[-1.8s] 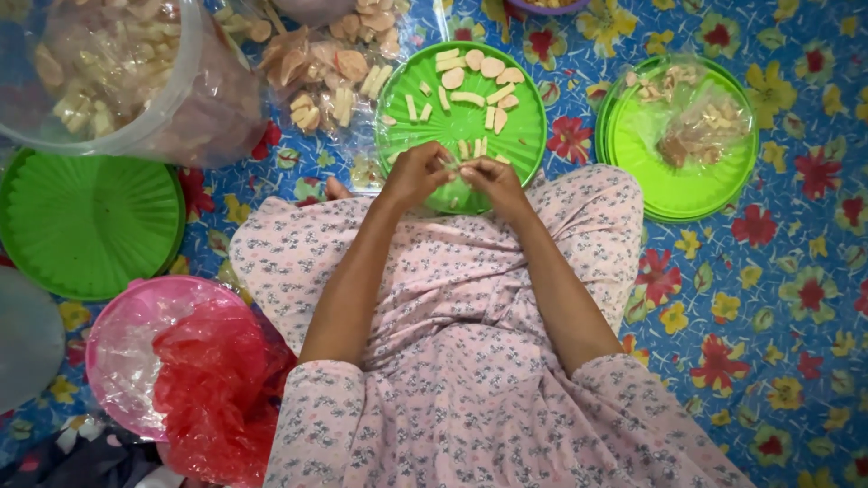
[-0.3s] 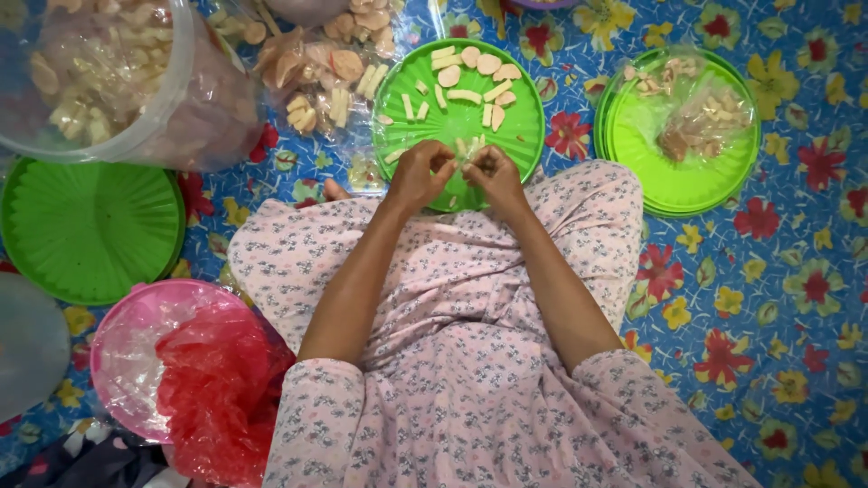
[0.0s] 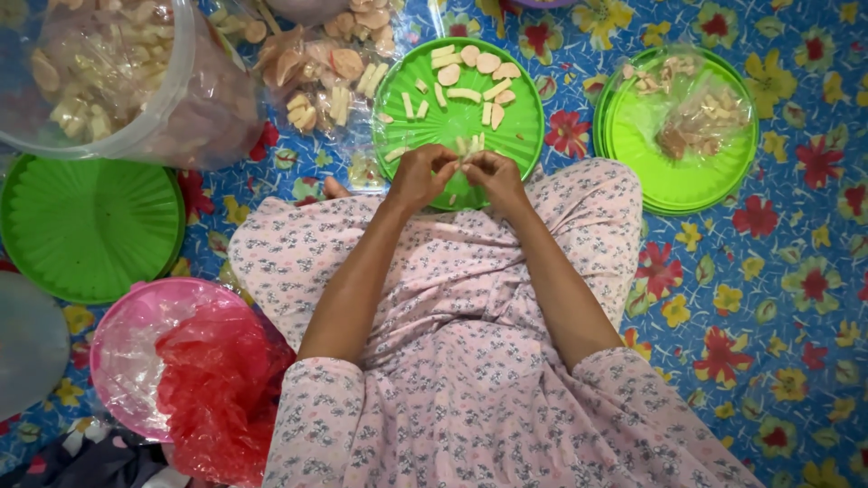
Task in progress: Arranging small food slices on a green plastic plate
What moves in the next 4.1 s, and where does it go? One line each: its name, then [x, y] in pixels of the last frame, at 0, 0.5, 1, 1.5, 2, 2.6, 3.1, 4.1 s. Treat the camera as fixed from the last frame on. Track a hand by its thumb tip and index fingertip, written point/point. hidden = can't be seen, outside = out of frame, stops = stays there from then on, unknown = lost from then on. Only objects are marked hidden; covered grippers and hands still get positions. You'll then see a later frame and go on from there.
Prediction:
right hand: [459, 168]/[463, 163] [453, 176]/[458, 176] [455, 177]/[462, 173] [459, 160]/[457, 154] [462, 158]/[458, 153] [462, 163]/[464, 158] [467, 168]/[456, 162] [475, 180]/[460, 170]

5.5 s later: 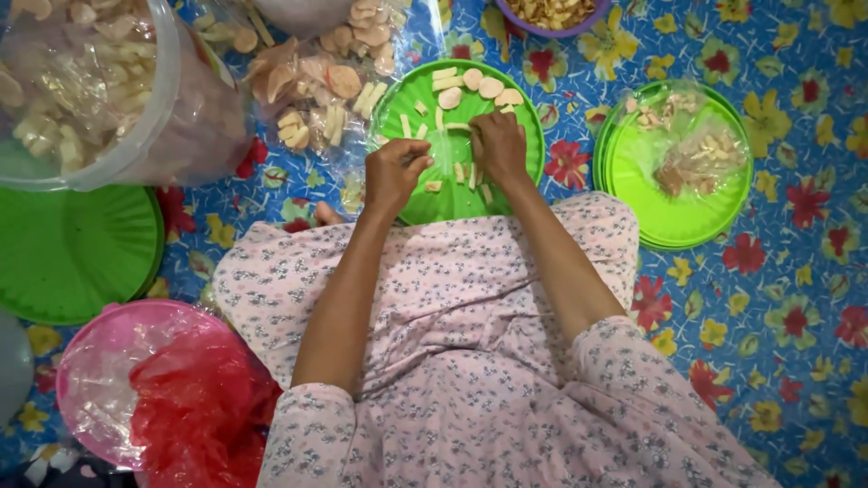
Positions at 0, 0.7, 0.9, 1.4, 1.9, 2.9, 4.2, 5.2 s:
small clear plastic bag: [437, 152] [448, 171] [450, 174] [458, 181] [459, 176] [452, 163] [463, 181] [459, 181]
curved pale food stick: [458, 126] [468, 175] [465, 181] [459, 187] hidden hidden hidden hidden
left hand: [434, 161]/[429, 145] [438, 176]/[440, 161] [442, 182]/[443, 165] [452, 196]/[456, 177] [448, 186]/[459, 164] [441, 167]/[446, 146] [450, 195]/[439, 122] [455, 178]/[451, 167]
right hand: [473, 135]/[471, 125] [479, 180]/[474, 167] [480, 184]/[474, 172] [467, 187]/[472, 172] [469, 178]/[479, 157] [485, 161]/[495, 141] [476, 181]/[476, 171] [464, 182]/[472, 159]

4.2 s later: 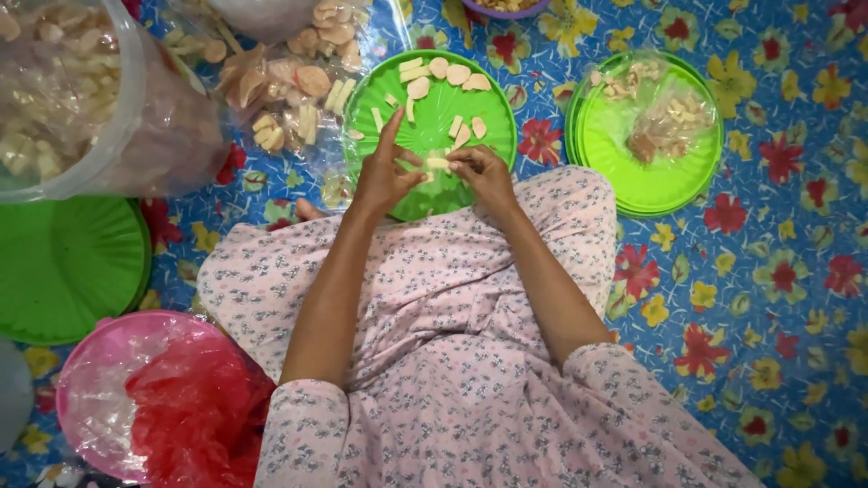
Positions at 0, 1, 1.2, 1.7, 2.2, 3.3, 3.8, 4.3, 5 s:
pink half-round food slice: [479, 127] [479, 127] [479, 127] [479, 127] [479, 127] [476, 136] [460, 149] [448, 162] [440, 160]
left hand: [423, 182]/[402, 110] [428, 166]/[423, 156] [427, 168]/[425, 158] [427, 168]/[414, 139] [424, 174]/[413, 123] [415, 161]/[416, 136] [416, 164]/[418, 138] [421, 172]/[424, 145] [429, 186]/[431, 150]
right hand: [447, 167]/[447, 157] [436, 168]/[442, 145] [431, 174]/[437, 146] [441, 169]/[454, 144] [451, 171]/[462, 149] [472, 145]/[482, 134] [453, 155]/[457, 142] [450, 166]/[457, 155] [442, 172]/[449, 153]

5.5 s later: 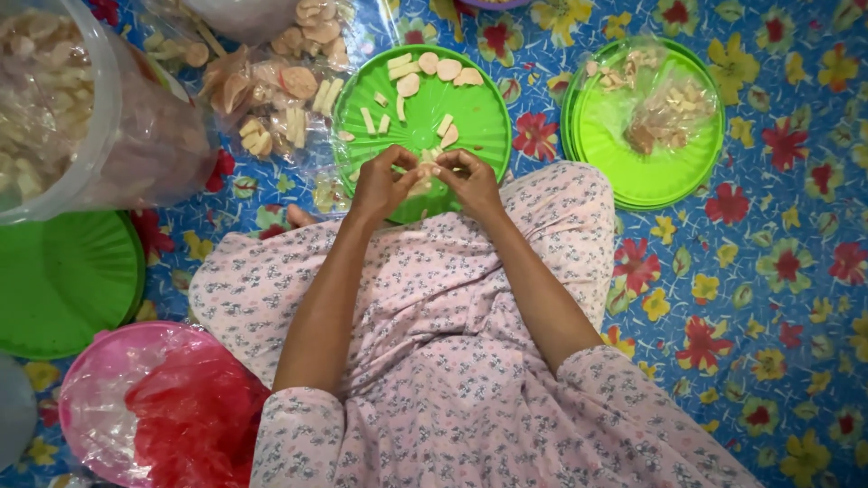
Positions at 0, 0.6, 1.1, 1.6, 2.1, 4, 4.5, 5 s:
small clear plastic bag: [425, 175] [422, 180] [424, 185] [426, 185] [423, 188] [361, 170] stops
left hand: [421, 174]/[417, 161] [418, 169]/[419, 163] [420, 176]/[421, 173] stops
right hand: [430, 175]/[434, 163] [424, 182]/[431, 173] [427, 190]/[430, 181] [427, 193]/[429, 189] [426, 190]/[429, 187] [428, 183]/[428, 176] stops

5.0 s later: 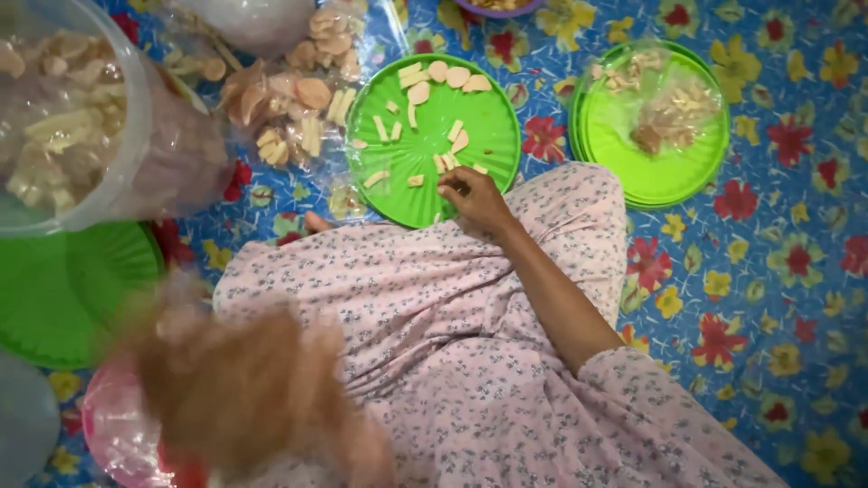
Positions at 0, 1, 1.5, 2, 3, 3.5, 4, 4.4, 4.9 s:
clear packet of pink slices: [311, 92] [311, 92] [311, 98] [308, 97] [442, 198] [439, 188] [53, 88] stops
clear packet of pale sticks: [340, 106] [340, 106] [340, 106] [340, 106] [340, 106] [340, 106] [340, 106] [385, 141] [393, 151]
left hand: outside [310, 142]/[303, 132] [297, 112]/[291, 117] [309, 92]/[305, 92] [442, 203]/[440, 201] [430, 191]/[426, 189] [94, 134]/[114, 128] [381, 136]/[379, 124] [398, 158]/[379, 130]
right hand: [438, 190]/[438, 182] [441, 189]/[441, 187] [443, 191]/[441, 189] [445, 190]/[443, 184] [449, 199]/[451, 196] [466, 173]/[461, 184] [447, 188]/[445, 182] [444, 186]/[442, 176] [443, 185]/[443, 173]

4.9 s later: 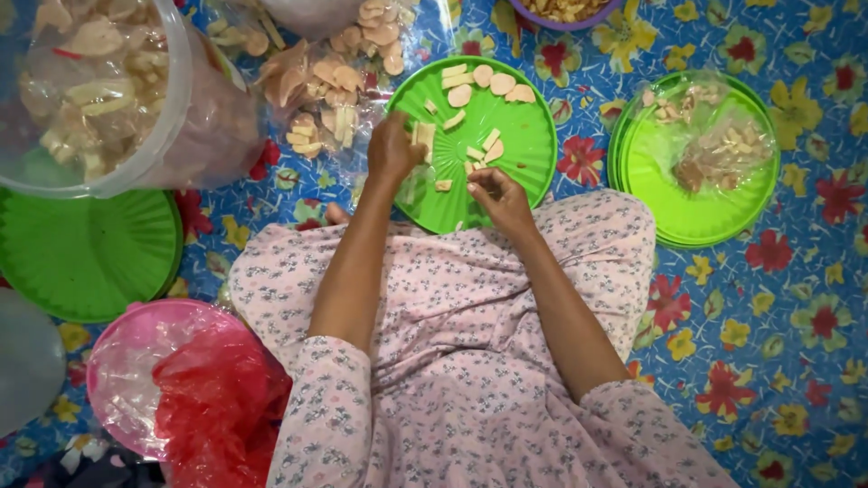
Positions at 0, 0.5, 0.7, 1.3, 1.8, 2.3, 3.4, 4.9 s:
clear packet of pale sticks: [422, 144] [437, 147] [451, 151] [483, 167] [474, 175] [473, 171] [478, 181] [440, 138]
left hand: [425, 152]/[411, 120] [428, 148]/[425, 128] [442, 152]/[439, 130] [448, 178]/[447, 168] [461, 177]/[452, 151] [461, 169]/[450, 144] [470, 182]/[468, 182] [434, 141]/[428, 126]
right hand: [468, 187]/[470, 175] [470, 189]/[473, 175] [468, 188]/[472, 170] [505, 181]/[507, 180] [505, 184]/[507, 182] [489, 180]/[491, 177] [482, 186]/[490, 189] [490, 178]/[488, 167]

